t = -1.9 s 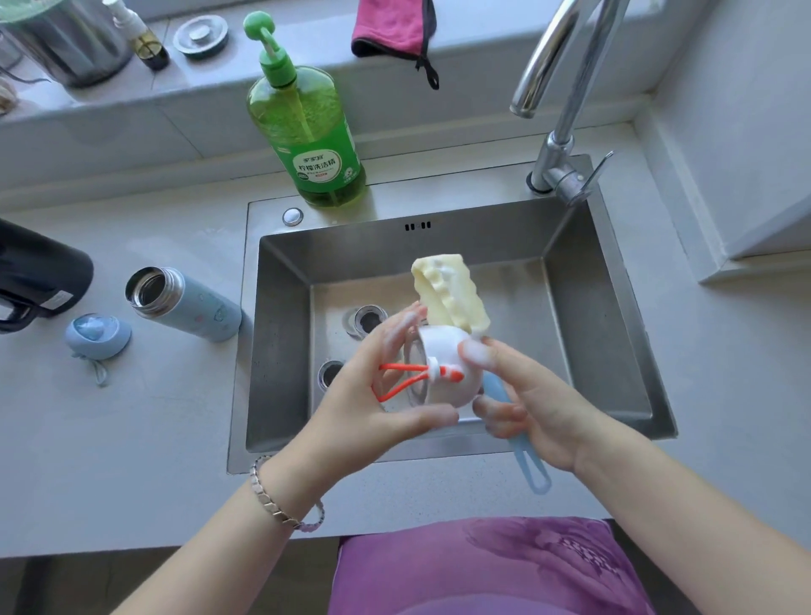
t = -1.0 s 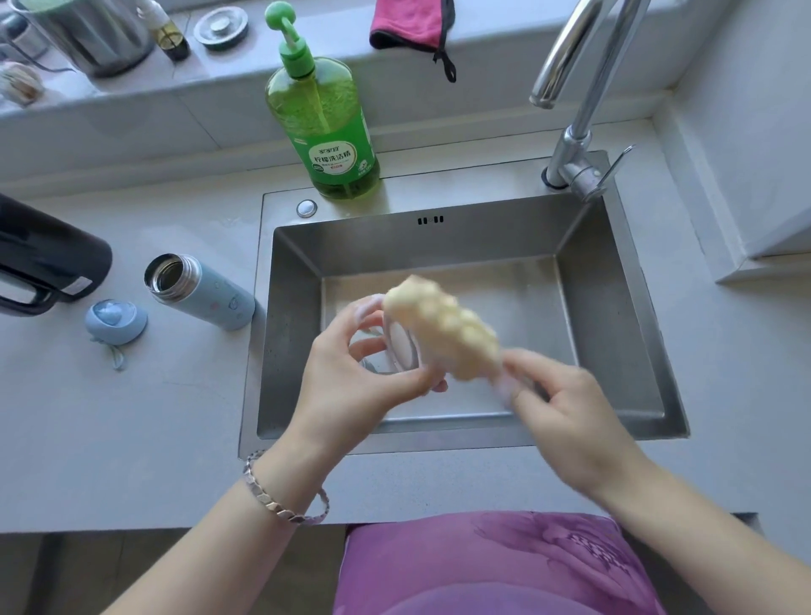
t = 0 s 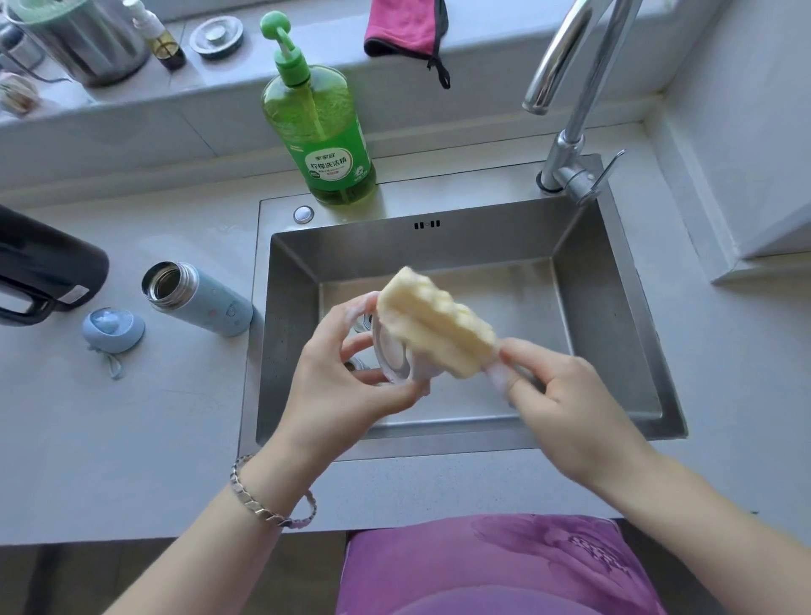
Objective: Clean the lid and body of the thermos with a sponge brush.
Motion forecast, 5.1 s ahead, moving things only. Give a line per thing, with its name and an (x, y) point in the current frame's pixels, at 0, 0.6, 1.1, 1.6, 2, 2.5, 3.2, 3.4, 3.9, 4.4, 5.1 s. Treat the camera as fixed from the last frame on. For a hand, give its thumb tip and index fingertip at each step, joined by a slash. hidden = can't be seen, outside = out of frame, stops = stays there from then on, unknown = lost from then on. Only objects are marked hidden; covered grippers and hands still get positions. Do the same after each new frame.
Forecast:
white thermos lid with red loop: (395, 355) (417, 359) (393, 356) (373, 347) (393, 330) (395, 337) (390, 346) (408, 317) (411, 368) (460, 351) (424, 359)
yellow sponge brush with blue handle: (441, 326) (446, 319) (435, 327) (424, 327) (445, 296) (467, 315) (466, 302) (430, 352) (454, 342) (466, 288) (481, 289)
left hand: (432, 385)/(403, 299) (438, 354)/(402, 299) (430, 375)/(390, 291) (427, 375)/(389, 292) (434, 369)/(402, 292) (421, 376)/(380, 289) (424, 379)/(391, 301) (440, 385)/(394, 268) (455, 393)/(400, 268) (480, 392)/(457, 280) (451, 395)/(405, 311)
right hand: (481, 364)/(476, 386) (491, 351)/(484, 384) (482, 360)/(475, 376) (470, 365)/(459, 382) (478, 342)/(467, 355) (502, 349)/(483, 352) (529, 341)/(501, 323) (500, 376)/(466, 356) (512, 380)/(478, 365) (476, 325)/(461, 325) (514, 322)/(491, 323)

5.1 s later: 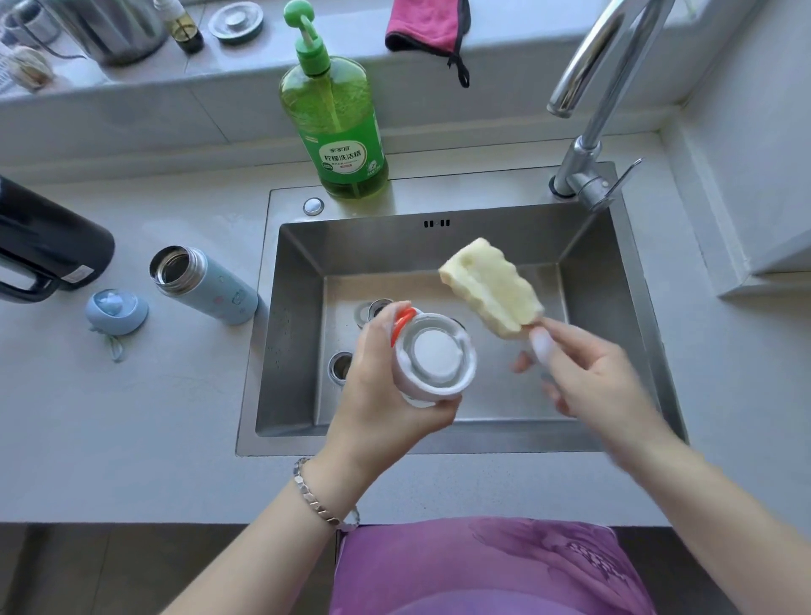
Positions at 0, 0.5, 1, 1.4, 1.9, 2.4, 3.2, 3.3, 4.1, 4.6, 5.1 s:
white thermos lid with red loop: (433, 358) (401, 365) (416, 360) (397, 353) (409, 363) (417, 374) (413, 355) (397, 342) (393, 349) (397, 366) (358, 353)
yellow sponge brush with blue handle: (495, 290) (459, 359) (460, 338) (459, 362) (465, 351) (460, 345) (475, 345) (473, 354) (468, 388) (444, 348) (425, 353)
left hand: (459, 395)/(417, 308) (442, 390)/(397, 303) (458, 395)/(421, 305) (442, 390)/(400, 299) (442, 402)/(415, 310) (432, 418)/(430, 316) (432, 400)/(415, 303) (425, 388)/(402, 291) (414, 395)/(399, 299) (425, 407)/(399, 318) (384, 383)/(358, 316)
right hand: (527, 325)/(504, 325) (511, 399)/(480, 376) (505, 374)/(482, 369) (506, 393)/(479, 385) (515, 378)/(492, 396) (526, 362)/(491, 328) (524, 370)/(502, 368) (520, 375)/(499, 376) (525, 407)/(493, 403) (476, 376)/(463, 386) (456, 373)/(436, 368)

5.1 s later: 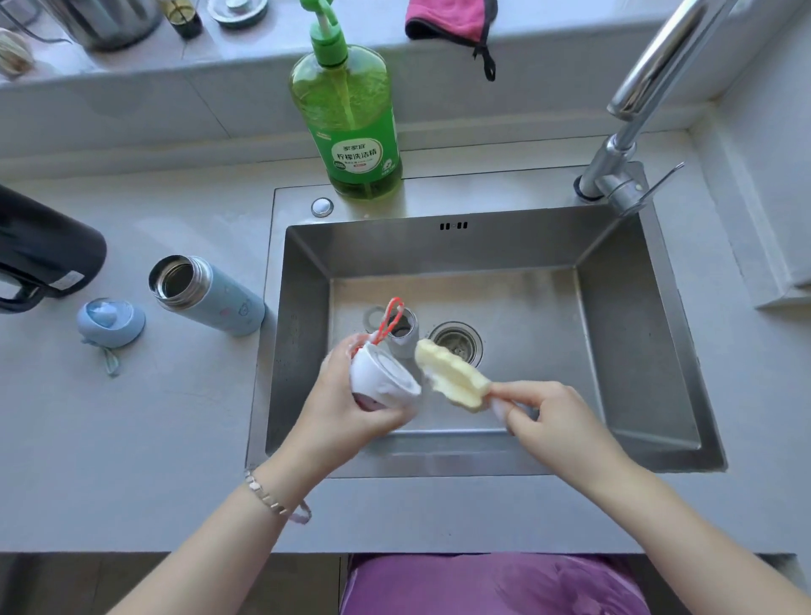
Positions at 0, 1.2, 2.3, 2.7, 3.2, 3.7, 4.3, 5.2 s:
white thermos lid with red loop: (384, 377) (403, 318) stops
yellow sponge brush with blue handle: (456, 375) (458, 332) (406, 357) (552, 332) (516, 321) (519, 311) (548, 309) (483, 368)
light blue patterned thermos body: (212, 297) (212, 297) (434, 354) (486, 373) (500, 354) (519, 366) (510, 360) (480, 337)
left hand: (417, 413)/(383, 336) (387, 337)/(380, 295) (395, 384)/(387, 379) (458, 393)/(471, 386) (478, 372)/(486, 360) (503, 386)/(492, 372) (480, 407)/(481, 384) (422, 354)/(443, 357)
right hand: (491, 398)/(468, 393) (485, 359)/(466, 354) (451, 416)/(414, 382) (586, 372)/(554, 348) (570, 376)/(539, 346) (567, 362)/(541, 346) (585, 344)/(547, 348) (539, 415)/(503, 375)

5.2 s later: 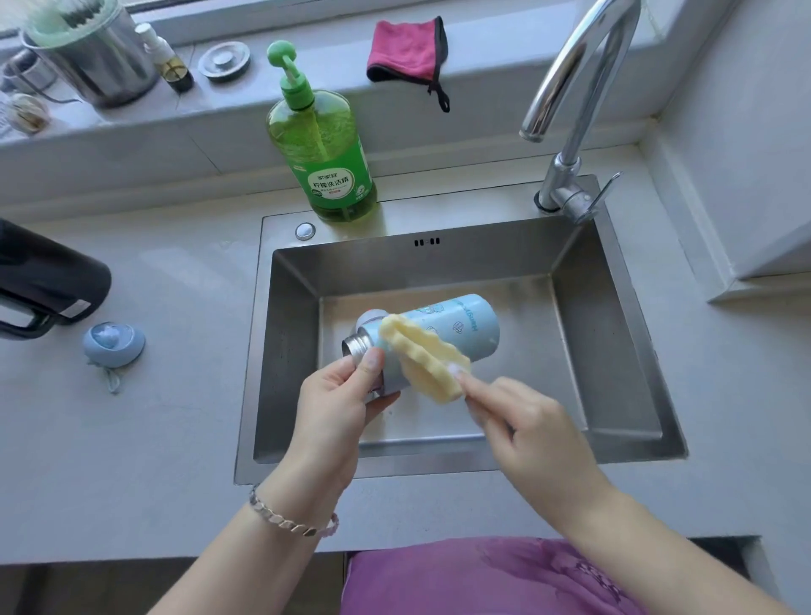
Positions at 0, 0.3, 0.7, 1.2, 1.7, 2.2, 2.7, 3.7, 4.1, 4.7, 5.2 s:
yellow sponge brush with blue handle: (427, 360) (436, 335) (482, 325) (473, 325) (434, 327) (497, 285) (499, 288) (466, 305) (414, 340) (442, 324) (432, 329)
light blue patterned thermos body: (431, 335) (447, 355) (435, 361) (440, 368) (444, 370) (477, 345) (466, 350) (413, 348) (437, 332) (429, 366) (428, 370)
left hand: (377, 351)/(397, 354) (397, 362)/(418, 359) (413, 370)/(414, 377) (411, 388)/(398, 396) (409, 388)/(408, 388) (418, 397)/(433, 378) (423, 391)/(432, 362) (383, 356)/(396, 349) (404, 360)/(419, 354) (408, 392)/(395, 409) (403, 397)/(388, 416)
right hand: (476, 398)/(447, 366) (489, 382)/(457, 347) (510, 359)/(486, 340) (505, 355)/(482, 342) (480, 368)/(454, 353) (573, 292)/(497, 319) (541, 328)/(495, 327) (507, 357)/(492, 318) (495, 388)/(455, 355) (498, 365)/(467, 350) (490, 376)/(459, 357)

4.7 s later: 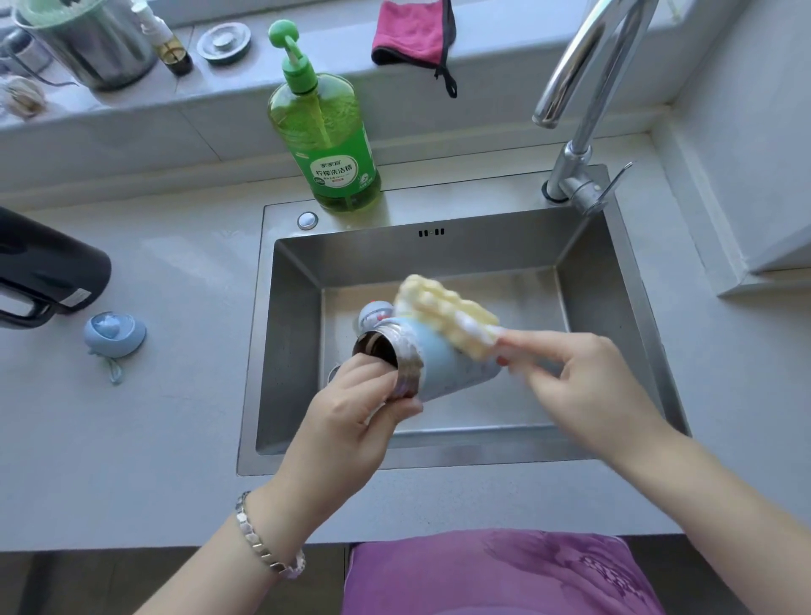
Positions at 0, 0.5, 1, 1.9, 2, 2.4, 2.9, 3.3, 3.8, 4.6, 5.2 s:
yellow sponge brush with blue handle: (450, 317) (439, 322) (520, 310) (469, 274) (473, 301) (474, 375) (458, 323) (473, 321) (470, 317) (454, 336) (445, 328)
light blue patterned thermos body: (436, 359) (434, 364) (434, 343) (452, 357) (425, 353) (412, 326) (417, 352) (421, 349) (420, 351) (410, 356) (412, 367)
left hand: (415, 386)/(401, 403) (410, 391)/(394, 410) (397, 377)/(409, 367) (463, 398)/(443, 311) (444, 393)/(416, 309) (441, 370)/(405, 280) (439, 391)/(416, 309) (435, 393)/(412, 305) (436, 395)/(415, 306) (427, 394)/(407, 312) (425, 402)/(412, 319)
right hand: (506, 359)/(476, 343) (498, 370)/(467, 350) (518, 332)/(504, 338) (455, 360)/(482, 300) (495, 350)/(491, 325) (513, 408)/(483, 382) (496, 372)/(474, 345) (508, 366)/(482, 337) (506, 361)/(480, 332) (493, 375)/(467, 346) (484, 362)/(463, 340)

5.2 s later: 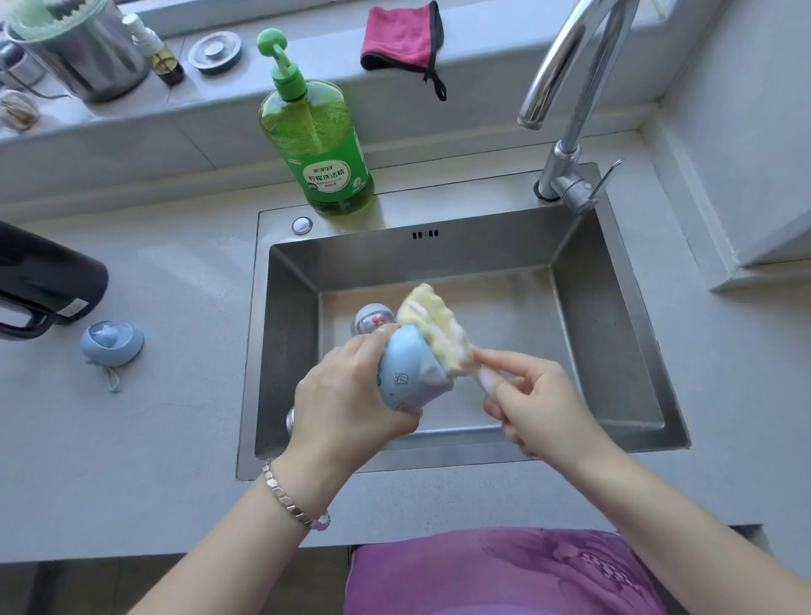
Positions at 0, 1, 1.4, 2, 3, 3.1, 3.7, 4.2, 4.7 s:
yellow sponge brush with blue handle: (437, 330) (499, 275) (498, 294) (440, 384) (447, 389) (440, 368) (441, 368) (437, 382) (447, 387)
light blue patterned thermos body: (405, 369) (433, 334) (374, 352) (383, 393) (392, 404) (386, 388) (407, 393) (401, 393) (422, 398)
left hand: (419, 403)/(404, 321) (391, 300)/(383, 316) (420, 350)/(370, 301) (415, 417)/(399, 344) (421, 431)/(412, 352) (414, 423)/(405, 341) (430, 423)/(410, 344) (427, 423)/(405, 346) (443, 430)/(424, 348)
right hand: (476, 362)/(455, 341) (486, 358)/(477, 310) (522, 354)/(518, 334) (464, 364)/(460, 366) (435, 360)/(434, 354) (444, 344)/(444, 335) (479, 311)/(452, 361) (505, 299)/(467, 368) (461, 330)/(443, 384)

